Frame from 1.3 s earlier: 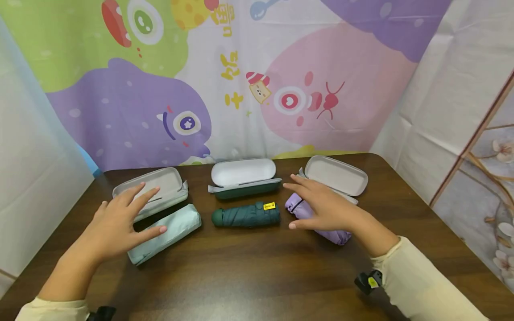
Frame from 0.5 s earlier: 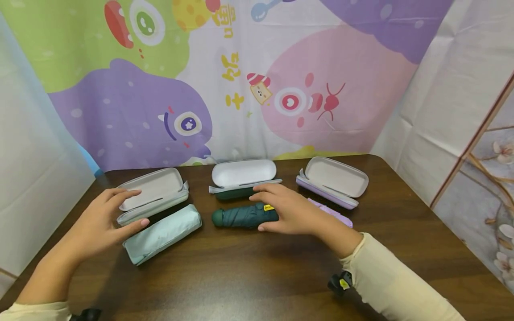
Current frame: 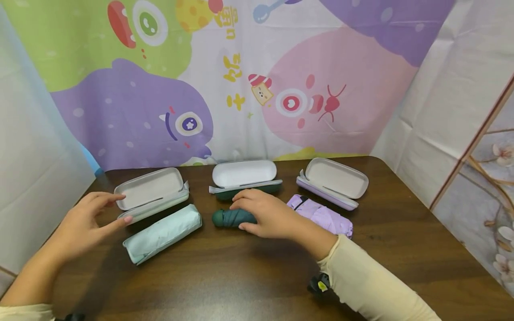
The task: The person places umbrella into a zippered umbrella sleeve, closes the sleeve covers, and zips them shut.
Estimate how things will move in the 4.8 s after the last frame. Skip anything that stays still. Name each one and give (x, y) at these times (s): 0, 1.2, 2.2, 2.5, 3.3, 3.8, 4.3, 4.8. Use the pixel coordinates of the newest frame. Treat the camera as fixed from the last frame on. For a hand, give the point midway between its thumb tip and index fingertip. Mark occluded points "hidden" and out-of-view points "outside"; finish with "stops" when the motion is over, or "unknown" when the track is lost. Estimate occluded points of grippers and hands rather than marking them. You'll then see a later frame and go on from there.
mint green folded umbrella: (163, 234) (163, 234) (158, 237) (161, 236) (169, 231) (162, 220) (157, 214) (157, 216)
left hand: (133, 206) (120, 195) (124, 189) (124, 189) stops
right hand: (235, 215) (180, 225) (171, 226) (172, 227) (184, 223) (177, 211) (170, 205) (168, 204)

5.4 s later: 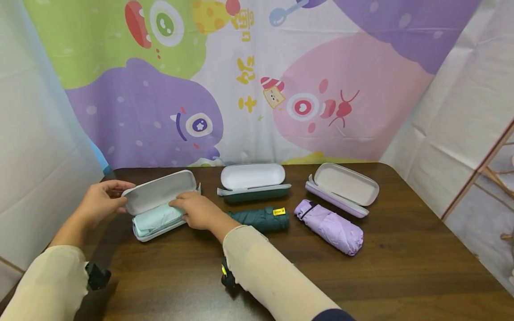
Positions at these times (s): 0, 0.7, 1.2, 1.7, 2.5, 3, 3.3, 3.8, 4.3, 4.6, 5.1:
mint green zippered umbrella case: (163, 204) (165, 205) (167, 208) (169, 213) (169, 215) (169, 214) (169, 215) (169, 217) (171, 213) (172, 211) (174, 196)
left hand: (136, 193) (140, 196) (147, 197) (154, 211) (155, 214) (155, 210) (157, 212) (159, 217) (160, 207) (161, 203) (159, 192)
right hand: (178, 207) (200, 186) (201, 183) (192, 197) (197, 202) (198, 201) (200, 197) (201, 194) (201, 189) (201, 189) (210, 182)

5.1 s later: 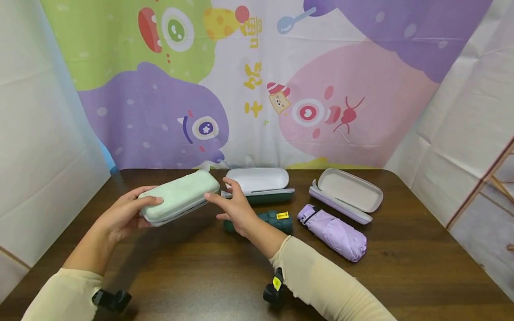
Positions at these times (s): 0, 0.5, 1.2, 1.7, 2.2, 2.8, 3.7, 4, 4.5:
mint green zippered umbrella case: (180, 197) (193, 196) (201, 191) (201, 196) (200, 199) (205, 195) (204, 199) (201, 199) (195, 198)
left hand: (165, 192) (179, 191) (177, 187) (195, 196) (195, 195) (198, 197) (190, 188) (189, 190) (184, 190)
right hand: (215, 184) (219, 180) (225, 174) (226, 175) (222, 177) (213, 185) (212, 190) (209, 190) (214, 183)

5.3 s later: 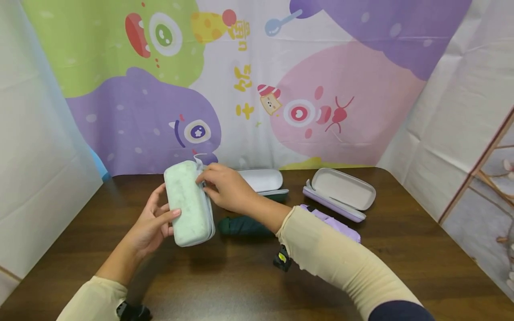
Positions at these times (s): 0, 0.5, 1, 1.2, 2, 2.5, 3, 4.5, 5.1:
mint green zippered umbrella case: (189, 203) (190, 204) (191, 206) (190, 205) (180, 195) (180, 196) (177, 194) (180, 185) (192, 186)
left hand: (177, 194) (178, 194) (179, 196) (178, 195) (168, 188) (166, 187) (165, 186) (160, 181) (173, 186)
right hand: (201, 185) (204, 182) (206, 182) (206, 183) (206, 198) (205, 197) (208, 201) (223, 192) (237, 177)

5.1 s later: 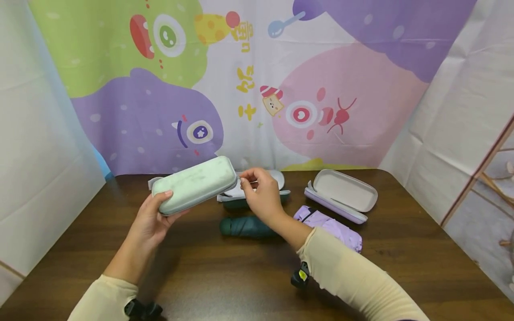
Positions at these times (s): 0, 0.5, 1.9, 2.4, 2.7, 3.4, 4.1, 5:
mint green zippered umbrella case: (194, 185) (195, 182) (213, 180) (207, 192) (206, 199) (201, 203) (193, 195) (188, 187)
left hand: (175, 186) (176, 183) (172, 179) (188, 190) (191, 184) (185, 184) (177, 181) (171, 182)
right hand: (239, 177) (232, 185) (227, 193) (227, 202) (227, 203) (228, 203) (229, 208) (218, 214)

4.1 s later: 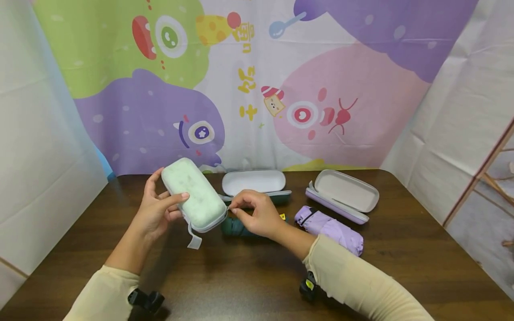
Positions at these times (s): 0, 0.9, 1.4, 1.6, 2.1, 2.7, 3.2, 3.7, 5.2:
mint green zippered umbrella case: (194, 195) (189, 187) (190, 189) (190, 189) (186, 191) (173, 196) (164, 202) (156, 207) (161, 209)
left hand: (178, 181) (172, 182) (175, 186) (176, 186) (172, 187) (160, 192) (152, 197) (144, 202) (142, 206)
right hand: (230, 208) (219, 214) (210, 213) (210, 213) (213, 215) (222, 214) (243, 208) (257, 205) (268, 213)

